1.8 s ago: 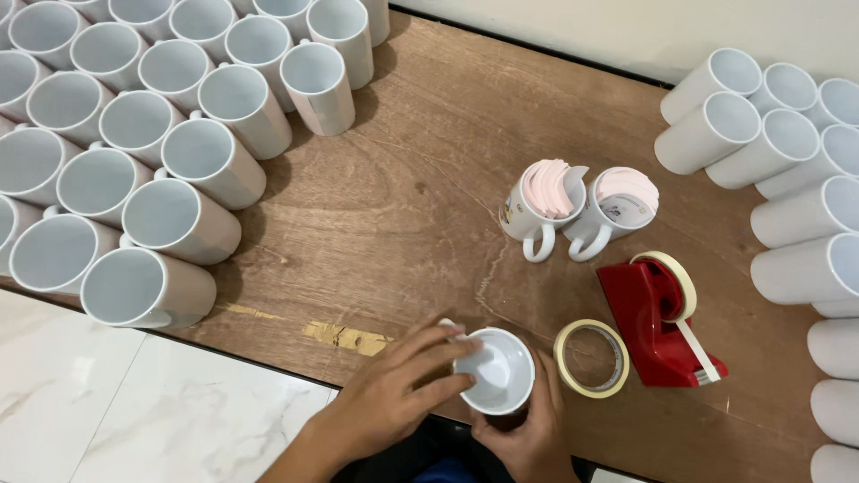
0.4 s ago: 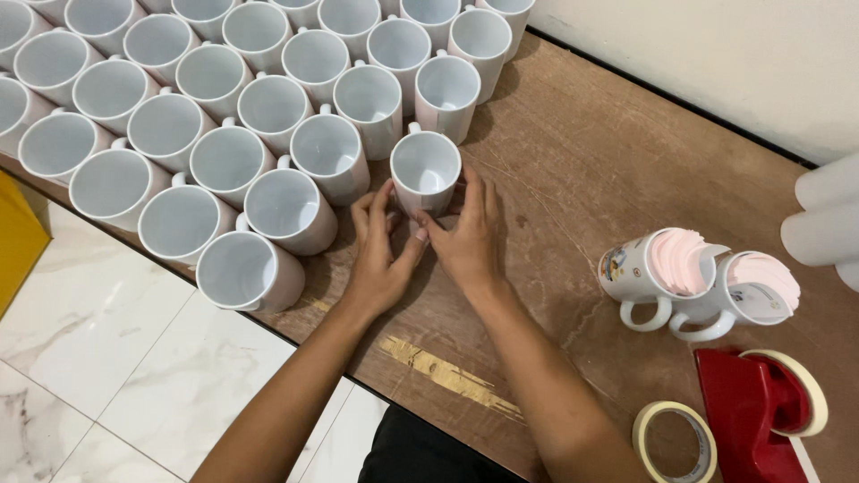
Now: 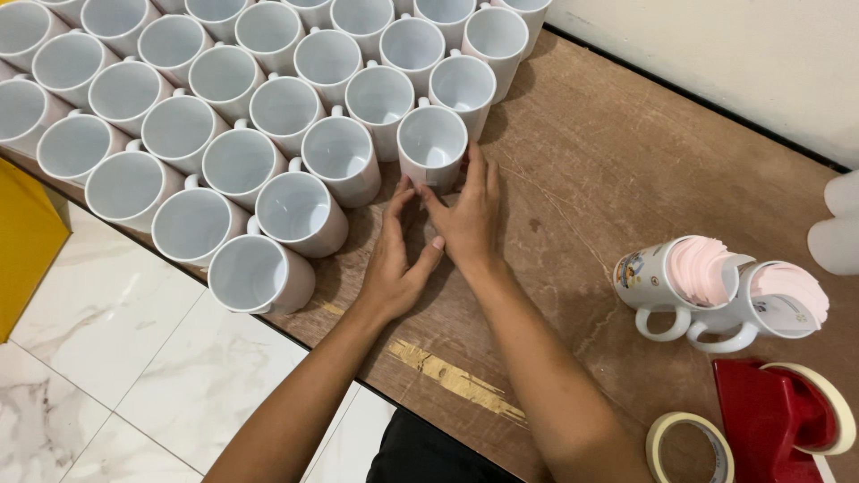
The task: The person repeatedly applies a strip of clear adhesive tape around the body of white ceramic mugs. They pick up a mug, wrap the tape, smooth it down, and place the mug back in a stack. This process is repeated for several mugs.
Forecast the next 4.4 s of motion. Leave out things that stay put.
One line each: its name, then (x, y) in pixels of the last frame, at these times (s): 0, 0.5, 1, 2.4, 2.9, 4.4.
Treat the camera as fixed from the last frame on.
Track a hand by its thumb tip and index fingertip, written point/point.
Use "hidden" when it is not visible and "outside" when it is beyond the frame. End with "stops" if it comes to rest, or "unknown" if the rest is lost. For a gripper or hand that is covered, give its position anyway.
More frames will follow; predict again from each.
white ceramic mug: outside outside outside outside outside (695, 453)
left hand: (442, 240)/(413, 189) (441, 245)/(421, 227) outside outside (675, 437)/(658, 422) (644, 455)/(660, 389)
right hand: (422, 193)/(470, 141) (449, 256)/(494, 182) outside outside outside/(750, 473) (757, 316)/(775, 333)

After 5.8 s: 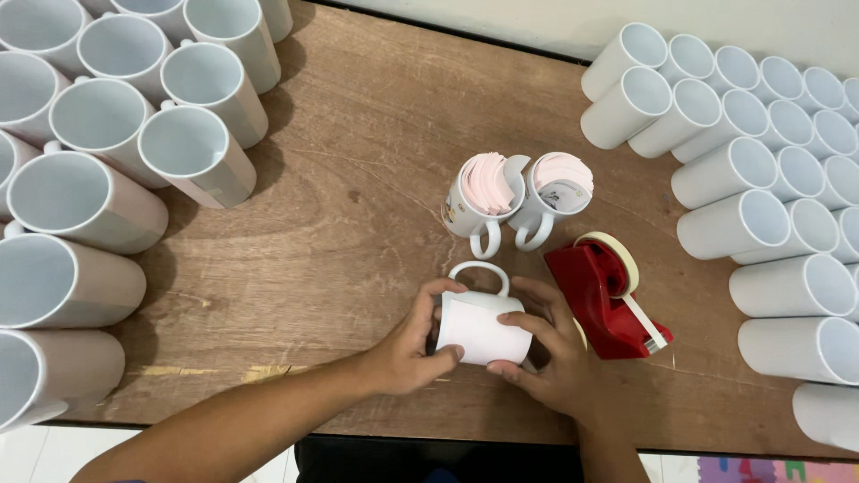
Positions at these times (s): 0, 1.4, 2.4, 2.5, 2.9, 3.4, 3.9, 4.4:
left hand: (458, 349)/(463, 293) (454, 375)/(459, 315) stops
right hand: (490, 367)/(500, 320) (484, 380)/(497, 329) stops

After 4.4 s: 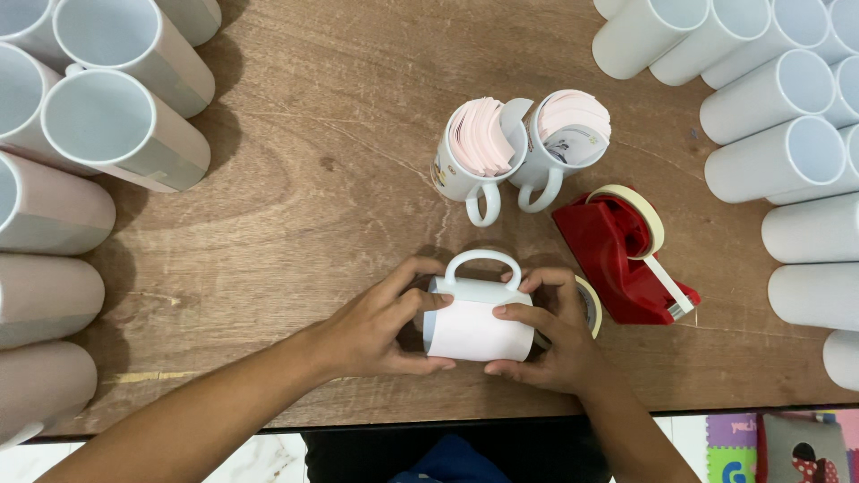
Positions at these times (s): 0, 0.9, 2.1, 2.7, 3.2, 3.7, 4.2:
small piece of tape: hidden hidden (692, 307) (694, 314) (602, 338) (521, 318) (480, 306)
right hand: (485, 368)/(497, 313) (641, 313)/(664, 292) (697, 311)/(703, 295) (696, 315)/(706, 298) (605, 344)/(613, 323) (531, 320)/(528, 322) (481, 312)/(478, 309)

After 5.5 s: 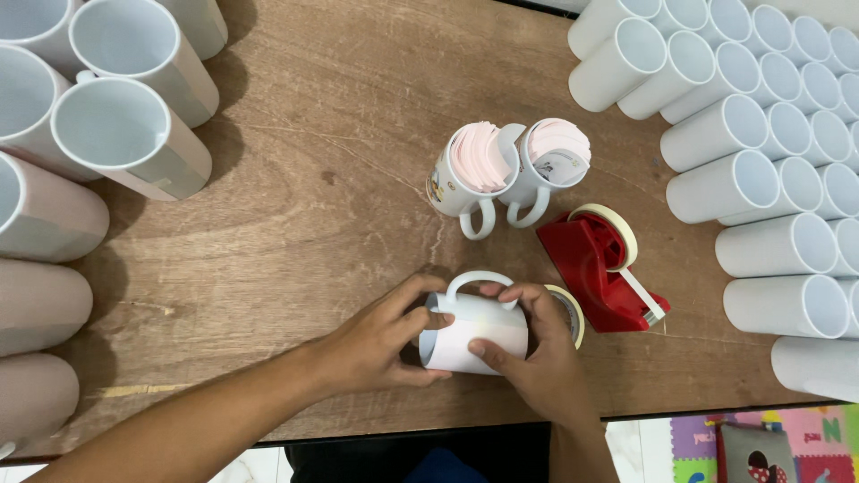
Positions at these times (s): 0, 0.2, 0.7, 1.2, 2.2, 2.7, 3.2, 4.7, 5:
pale pink paper sheet: (476, 345) (478, 344) (479, 344) (480, 346) (480, 342) (480, 338) (481, 332) (476, 325) (476, 326)
small piece of tape: (479, 321) (481, 322) (481, 318) (483, 320) (483, 317) (483, 311) (485, 304) (477, 296) (478, 297)
small piece of tape: hidden hidden hidden (652, 302) (659, 323) (695, 337) (474, 374) hidden hidden
left hand: (451, 376)/(447, 322) (450, 378)/(446, 321) (449, 377)/(448, 318) (450, 378)/(449, 319) (451, 378)/(452, 313) (452, 376)/(450, 311) (452, 372)/(444, 305) (452, 366)/(440, 295) (452, 366)/(442, 297)
right hand: (474, 344)/(500, 306) (486, 376)/(512, 299) (669, 309)/(668, 290) (655, 306)/(645, 306) (657, 336)/(677, 325) (691, 341)/(711, 365) (475, 382)/(509, 393) (461, 363)/(499, 348) (469, 357)/(499, 353)

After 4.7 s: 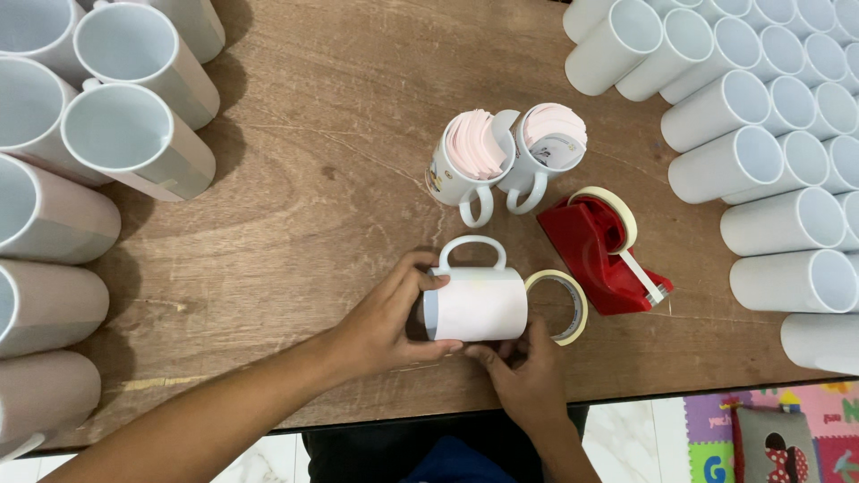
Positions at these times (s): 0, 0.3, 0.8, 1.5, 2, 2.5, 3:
white ceramic mug: (475, 305) (475, 304) (476, 304) (479, 305) (479, 323) (524, 335) (483, 295)
left hand: (456, 350)/(442, 282) (456, 351)/(443, 283) (455, 350)/(446, 284) (459, 353)/(443, 284) (454, 375)/(428, 325) (511, 383)/(474, 310) (457, 290)/(431, 248)
right hand: (466, 348)/(504, 333) (474, 342)/(504, 338) (474, 343)/(505, 338) (477, 344)/(503, 331) (501, 359)/(501, 335) (538, 376)/(557, 342) (572, 223)/(584, 203)

